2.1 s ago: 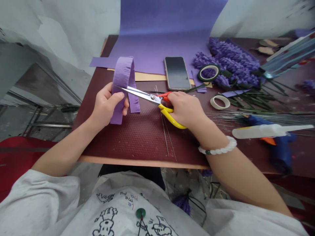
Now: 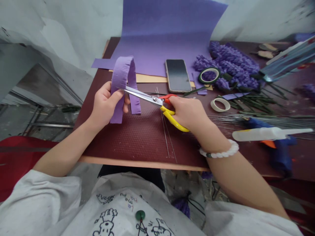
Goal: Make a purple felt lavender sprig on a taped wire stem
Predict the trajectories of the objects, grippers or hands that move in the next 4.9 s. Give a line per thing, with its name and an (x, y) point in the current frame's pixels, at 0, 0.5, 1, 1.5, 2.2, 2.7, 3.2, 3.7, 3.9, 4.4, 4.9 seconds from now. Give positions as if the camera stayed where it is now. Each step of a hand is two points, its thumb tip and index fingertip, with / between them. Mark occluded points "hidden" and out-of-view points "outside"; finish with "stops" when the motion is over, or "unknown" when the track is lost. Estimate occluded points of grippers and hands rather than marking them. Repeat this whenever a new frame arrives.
fringed purple felt strip: (121, 73) (119, 73) (112, 71) (114, 71) (118, 73) (118, 71) (115, 72) (114, 71) (114, 71) (118, 71) (118, 73)
left hand: (125, 90)/(120, 93) (123, 92)/(119, 91) (118, 87)/(113, 89) (119, 89)/(114, 90) (122, 90)/(118, 91) (123, 89)/(118, 90) (120, 90)/(116, 90) (118, 87)/(115, 89) (120, 90)/(116, 89) (123, 88)/(117, 90) (123, 89)/(116, 91)

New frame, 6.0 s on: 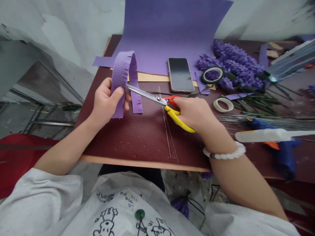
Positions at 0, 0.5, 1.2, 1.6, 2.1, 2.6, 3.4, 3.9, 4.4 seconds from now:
fringed purple felt strip: (121, 69) (121, 68) (115, 66) (114, 66) (122, 67) stops
left hand: (126, 86)/(118, 89) (125, 89)/(119, 90) (120, 84)/(112, 87) (120, 82)/(113, 86) (124, 85)/(119, 87) (125, 86)/(120, 89) (126, 85)/(122, 89) (126, 86)/(120, 88) (123, 89)/(118, 90)

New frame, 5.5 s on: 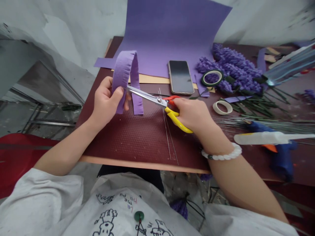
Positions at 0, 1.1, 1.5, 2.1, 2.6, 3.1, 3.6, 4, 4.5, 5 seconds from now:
scissors with red and yellow handles: (162, 102) (162, 102) (161, 101) (161, 102) (163, 103) (172, 91) (193, 79) (188, 78) (181, 77) (169, 91)
fringed purple felt strip: (123, 68) (123, 68) (123, 68) (123, 68) (124, 70) (114, 67) (141, 85) (140, 97) (138, 84) (142, 87)
left hand: (123, 85)/(119, 89) (124, 87)/(119, 90) (124, 88)/(119, 89) (124, 89)/(119, 90) (124, 88)/(118, 91) (113, 85)/(114, 87) (135, 104)/(130, 110) (134, 113)/(122, 122) (128, 93)/(137, 101) (139, 105)/(138, 91)
right hand: (167, 111)/(173, 110) (166, 110)/(172, 109) (167, 110)/(172, 108) (166, 111)/(172, 109) (166, 111)/(175, 111) (171, 104)/(180, 106) (179, 96)/(190, 107) (181, 97)/(188, 105) (178, 99)/(184, 106) (169, 105)/(171, 108)

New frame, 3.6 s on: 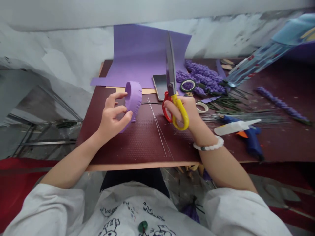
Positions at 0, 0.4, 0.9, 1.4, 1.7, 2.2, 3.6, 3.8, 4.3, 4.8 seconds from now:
scissors with red and yellow handles: (172, 90) (169, 90) (164, 89) (157, 100) (156, 103) (158, 105) (152, 111) stops
fringed purple felt strip: (133, 98) (134, 107) (132, 97) (134, 99) (131, 97) (115, 89) (124, 93) (126, 95) (129, 97) (131, 100)
left hand: (131, 114)/(127, 119) (131, 121)/(122, 129) (124, 105)/(132, 111) (135, 114)/(132, 103) (129, 108)/(129, 109) (118, 99)/(119, 102) (124, 103)/(124, 108) (125, 104)/(125, 109) (129, 107)/(127, 112) (131, 108)/(129, 116)
right hand: (165, 103)/(175, 111) (167, 104)/(173, 110) (164, 106)/(170, 111) (159, 111)/(161, 113) (159, 115)/(159, 113) (162, 112)/(164, 109) (155, 116)/(157, 111) (156, 116)/(158, 110) (156, 116)/(159, 111) (156, 118)/(159, 116)

